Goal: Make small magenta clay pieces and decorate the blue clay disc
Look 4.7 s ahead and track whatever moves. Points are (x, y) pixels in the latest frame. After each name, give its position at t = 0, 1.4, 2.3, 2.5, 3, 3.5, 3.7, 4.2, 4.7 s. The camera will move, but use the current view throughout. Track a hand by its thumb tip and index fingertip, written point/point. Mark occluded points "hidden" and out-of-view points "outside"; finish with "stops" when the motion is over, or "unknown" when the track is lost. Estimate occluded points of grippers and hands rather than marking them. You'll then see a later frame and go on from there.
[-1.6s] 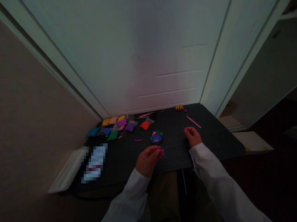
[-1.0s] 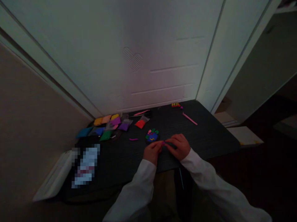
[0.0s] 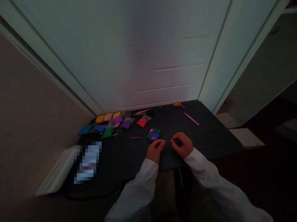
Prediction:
small magenta clay piece: (171, 141) (174, 136) (176, 135) (176, 135) (175, 133) (175, 139) (177, 138) stops
right hand: (174, 141)/(173, 140) (176, 134)/(176, 133) (178, 132)/(179, 131) (176, 134)/(177, 134) (176, 135)/(175, 132) (176, 140)/(174, 138) (179, 139)/(177, 138) stops

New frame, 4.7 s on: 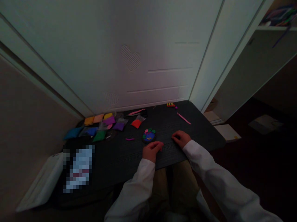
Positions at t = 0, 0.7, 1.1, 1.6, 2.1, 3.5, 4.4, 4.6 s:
left hand: (162, 143)/(162, 143) (158, 141)/(158, 138) (159, 143)/(160, 140) (160, 143)/(160, 140) (159, 142)/(160, 139) (160, 142)/(160, 139) (161, 142)/(160, 142) (161, 142)/(160, 142)
right hand: (173, 138)/(173, 137) (173, 137)/(173, 137) (176, 142)/(172, 137) (175, 144)/(172, 136) (174, 147)/(171, 137) (174, 138)/(172, 136) (175, 141)/(172, 133) (176, 144)/(173, 135)

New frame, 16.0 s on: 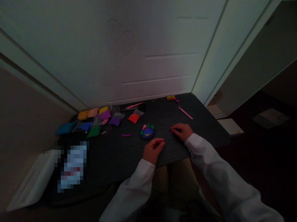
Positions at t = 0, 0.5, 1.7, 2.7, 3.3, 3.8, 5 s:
tiny magenta clay piece: hidden hidden hidden hidden hidden (175, 132) (168, 134)
right hand: (174, 131)/(171, 128) (174, 129)/(171, 127) (167, 144)/(166, 141) (167, 143)/(166, 141) (167, 143)/(165, 141) (175, 134)/(175, 133) (171, 138)/(168, 135)

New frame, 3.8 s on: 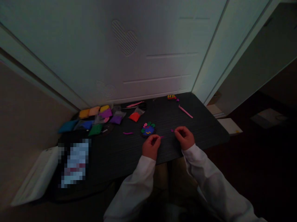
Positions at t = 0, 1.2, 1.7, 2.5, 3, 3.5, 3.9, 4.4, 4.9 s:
tiny magenta clay piece: (175, 130) (168, 132) (171, 131) (175, 128) (175, 131) (176, 130) hidden hidden hidden
right hand: (176, 132)/(176, 131) (171, 136)/(168, 133) (173, 133)/(172, 131) (176, 128)/(179, 129) (177, 131)/(176, 126) (180, 135)/(176, 129) (179, 135)/(176, 128) stops

